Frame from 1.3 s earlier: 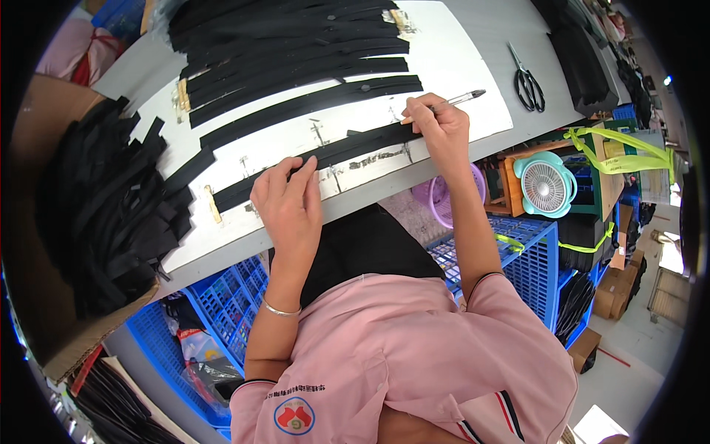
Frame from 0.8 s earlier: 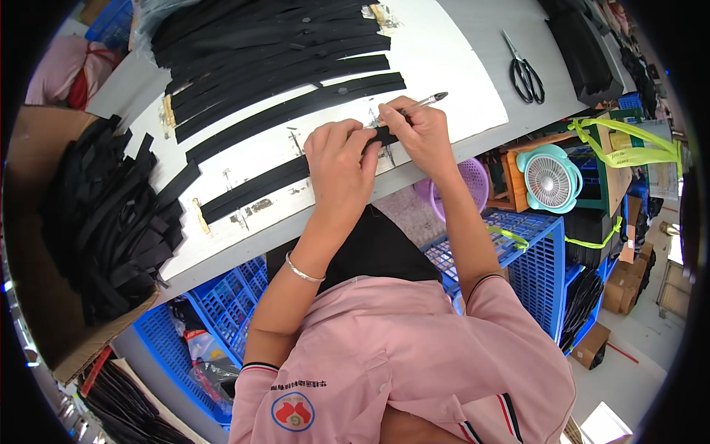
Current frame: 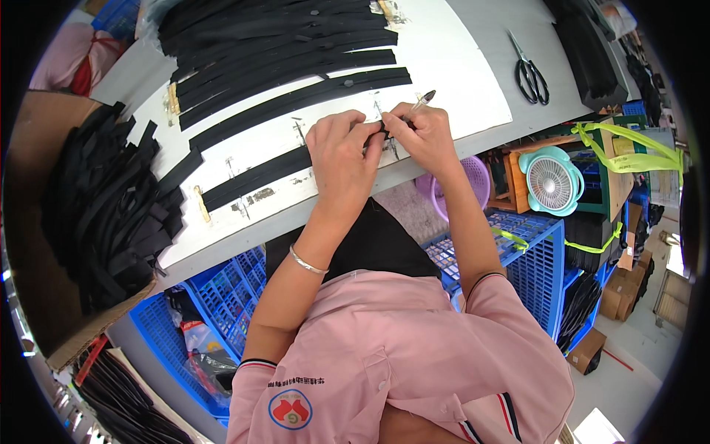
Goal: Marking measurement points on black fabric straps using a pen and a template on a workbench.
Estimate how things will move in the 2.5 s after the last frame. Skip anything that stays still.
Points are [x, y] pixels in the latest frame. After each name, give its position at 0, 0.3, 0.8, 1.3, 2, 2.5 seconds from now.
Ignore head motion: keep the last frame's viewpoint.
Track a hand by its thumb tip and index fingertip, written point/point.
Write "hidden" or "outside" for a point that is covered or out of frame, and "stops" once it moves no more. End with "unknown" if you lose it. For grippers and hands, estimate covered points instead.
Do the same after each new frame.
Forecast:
pen: [410, 110] [441, 110] [451, 102] [441, 104] [440, 165] [453, 161]
black fabric strap: [302, 159] [306, 160] [297, 106] stops
black fabric strap: [177, 174] [177, 174] [177, 174] [185, 153] [304, 152] [298, 164]
left hand: [378, 138]/[373, 130] [380, 160]/[369, 123] [298, 128]/[291, 94] [185, 163]/[183, 156] [300, 170]/[297, 150] [262, 213]/[240, 189]
right hand: [384, 118]/[388, 123] [406, 113]/[404, 124] [414, 100]/[407, 106] [403, 101]/[397, 105] [417, 141]/[416, 121] [433, 130]/[425, 115]

